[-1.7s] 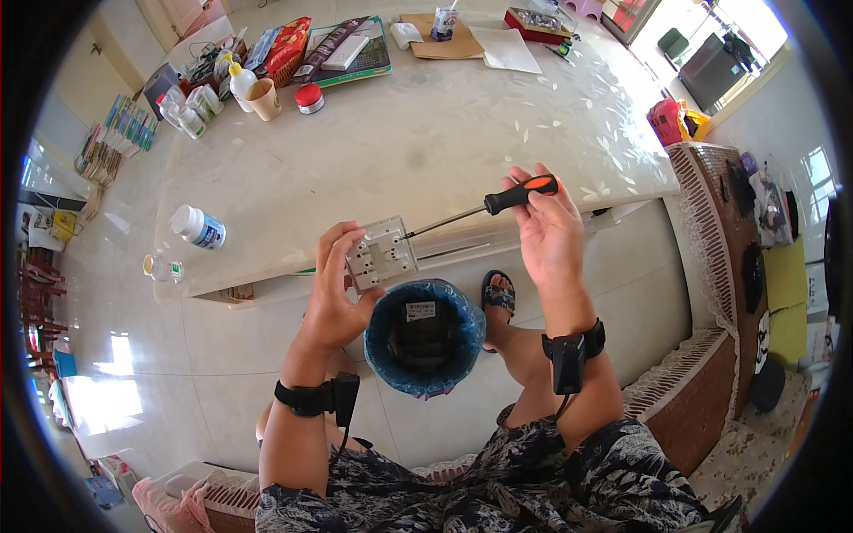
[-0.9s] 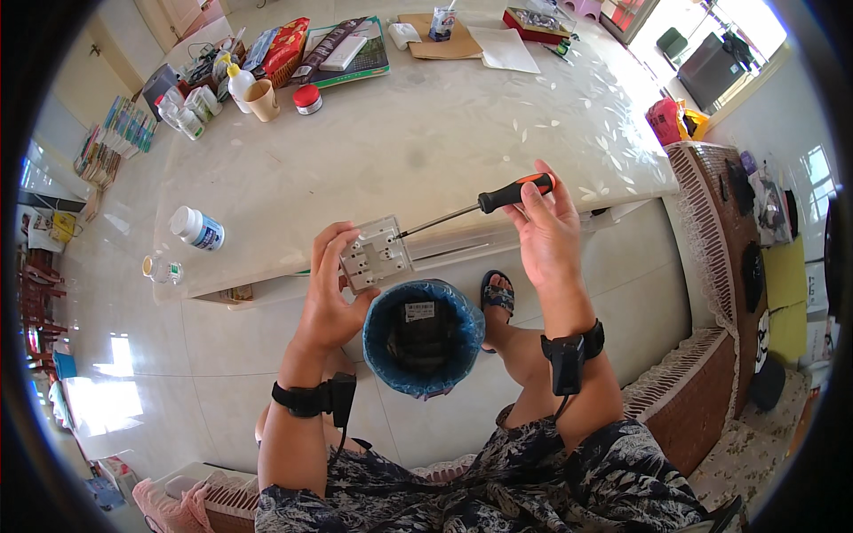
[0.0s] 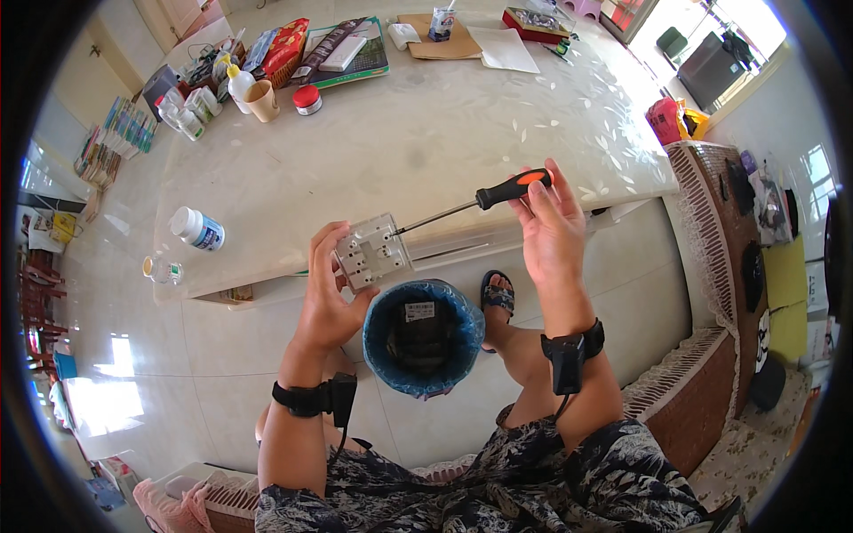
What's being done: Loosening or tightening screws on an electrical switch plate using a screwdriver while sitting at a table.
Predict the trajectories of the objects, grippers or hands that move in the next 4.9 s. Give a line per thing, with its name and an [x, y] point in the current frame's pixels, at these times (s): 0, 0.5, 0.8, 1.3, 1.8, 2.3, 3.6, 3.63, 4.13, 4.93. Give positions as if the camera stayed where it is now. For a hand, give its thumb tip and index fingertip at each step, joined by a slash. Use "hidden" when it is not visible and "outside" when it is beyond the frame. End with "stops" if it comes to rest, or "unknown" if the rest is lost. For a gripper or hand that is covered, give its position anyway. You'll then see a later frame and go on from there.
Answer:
white electrical switch plate: [373, 253] [373, 252] [371, 251] [371, 252] [372, 252] [376, 254] [377, 255] [377, 253] [374, 249] [406, 266]
black and orange screwdriver: [481, 200] [481, 202] [480, 202] [481, 204] [484, 207] [487, 200] [487, 204] [487, 204] [488, 197] [474, 248]
left hand: [374, 291]/[352, 229] [372, 291]/[348, 228] [372, 290]/[347, 227] [372, 290]/[348, 229] [373, 291]/[350, 231] [374, 296]/[353, 235] [377, 297]/[357, 236] [377, 297]/[357, 235] [374, 294]/[352, 231] [395, 302]/[388, 249]
right hand: [537, 182]/[542, 161] [538, 182]/[539, 160] [533, 182]/[539, 160] [535, 183]/[540, 161] [530, 183]/[537, 164] [534, 182]/[537, 158] [522, 186]/[526, 171] [521, 187]/[525, 170] [525, 190]/[538, 160] [435, 241]/[455, 240]

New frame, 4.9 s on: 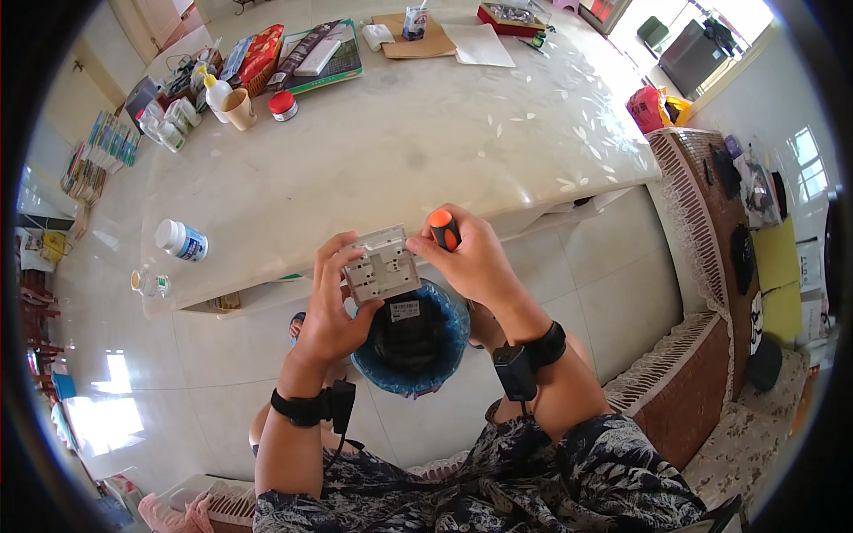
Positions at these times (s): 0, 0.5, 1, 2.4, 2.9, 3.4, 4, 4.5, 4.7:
left hand: [375, 303]/[363, 250] [374, 305]/[366, 255] [372, 305]/[366, 255] [374, 320]/[358, 254] stops
right hand: [409, 240]/[430, 238] [408, 245]/[429, 245] [404, 251]/[424, 250] [398, 255]/[414, 253] [404, 254]/[416, 252] [401, 255]/[418, 252] stops

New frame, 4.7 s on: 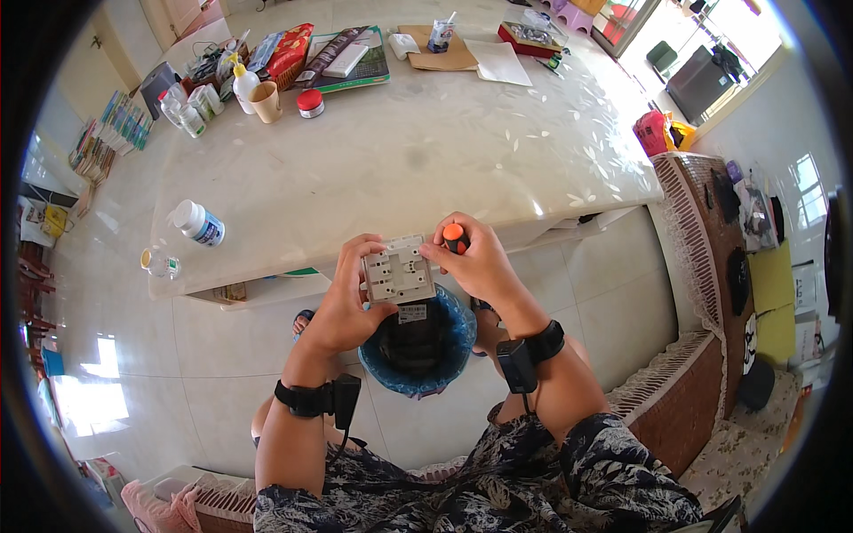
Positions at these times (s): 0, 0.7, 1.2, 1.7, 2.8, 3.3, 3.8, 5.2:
white electrical switch plate: [399, 272] [348, 245] [340, 263] [345, 247] [345, 240] [339, 244] [368, 237] [381, 224]
black and orange screwdriver: [458, 251] [428, 216] [401, 186] [409, 231] hidden [378, 361] [465, 209] [471, 259]
left hand: [390, 312]/[385, 249] [353, 278]/[324, 230] [347, 292]/[318, 247] [348, 278]/[322, 233] [337, 262]/[324, 222] [335, 268]/[318, 226] [367, 270]/[346, 216] [390, 261]/[352, 210]
right hand: [421, 249]/[440, 247] [398, 206]/[407, 202] [377, 185]/[386, 178] [385, 221]/[394, 218] [407, 481]/[377, 381] [347, 454]/[368, 360] [489, 164]/[492, 161] [449, 203]/[452, 203]

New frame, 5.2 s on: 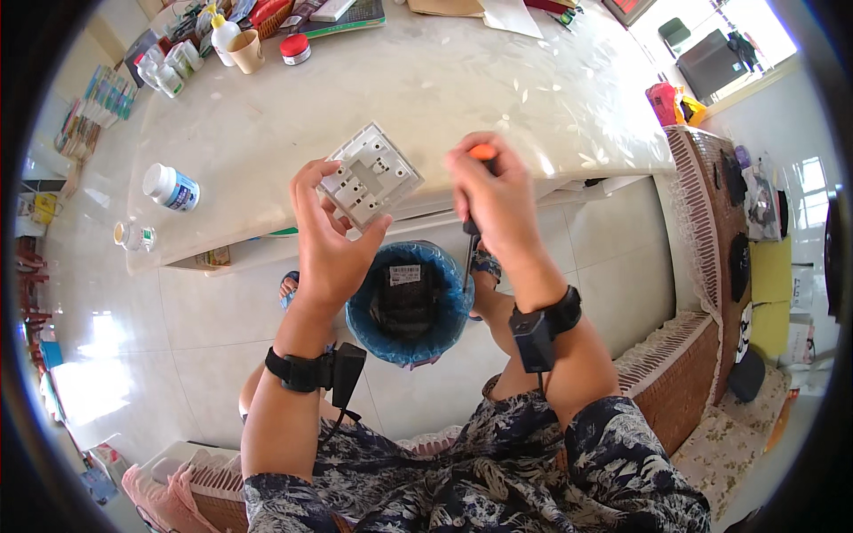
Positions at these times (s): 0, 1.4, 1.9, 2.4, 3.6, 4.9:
white electrical switch plate: [369, 177] [356, 173] [359, 171] [360, 171] [332, 171] [332, 173]
black and orange screwdriver: [475, 220] [457, 202] [470, 162] [468, 162] [441, 159] [440, 159]
left hand: [380, 221]/[335, 161] [374, 219]/[328, 162] [378, 219]/[330, 159] [379, 218]/[331, 159] [353, 209]/[302, 161] [352, 212]/[305, 164]
right hand: [451, 153]/[454, 154] [517, 120]/[491, 132] [572, 121]/[532, 120] [569, 121]/[530, 122] [484, 131]/[496, 116] [484, 130]/[493, 115]

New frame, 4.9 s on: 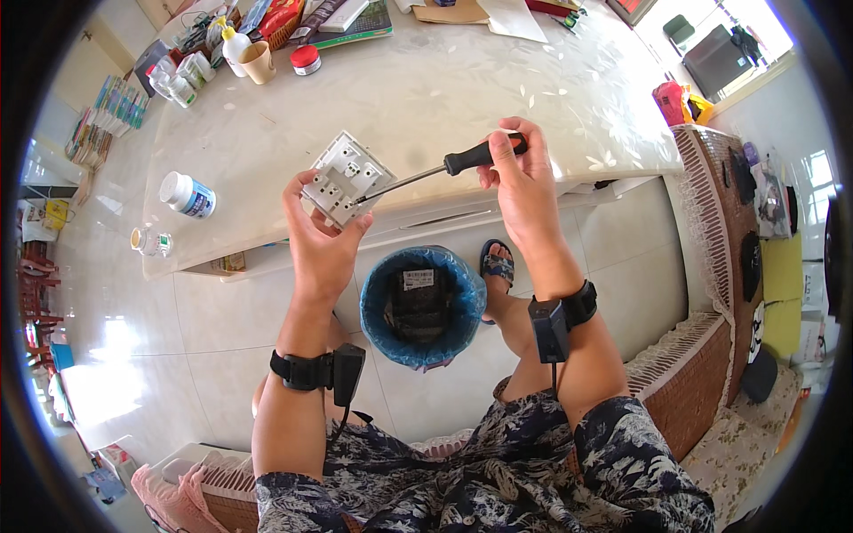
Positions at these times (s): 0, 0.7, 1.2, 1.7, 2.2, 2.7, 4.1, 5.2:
white electrical switch plate: [346, 180] [334, 177] [337, 181] [332, 181] [332, 182] [333, 181] [342, 180] [375, 189]
black and orange screwdriver: [450, 165] [440, 167] [443, 171] [439, 172] [439, 174] [439, 172] [480, 209] [435, 249]
left hand: [366, 218]/[320, 172] [354, 213]/[307, 170] [351, 218]/[306, 171] [344, 218]/[299, 171] [345, 218]/[299, 172] [346, 218]/[300, 172] [357, 220]/[307, 171] [386, 229]/[356, 182]
right hand: [492, 136]/[500, 121] [490, 138]/[493, 123] [498, 128]/[494, 134] [489, 140]/[489, 134] [491, 133]/[488, 141] [493, 135]/[494, 140] [488, 139]/[488, 152] [392, 213]/[400, 227]

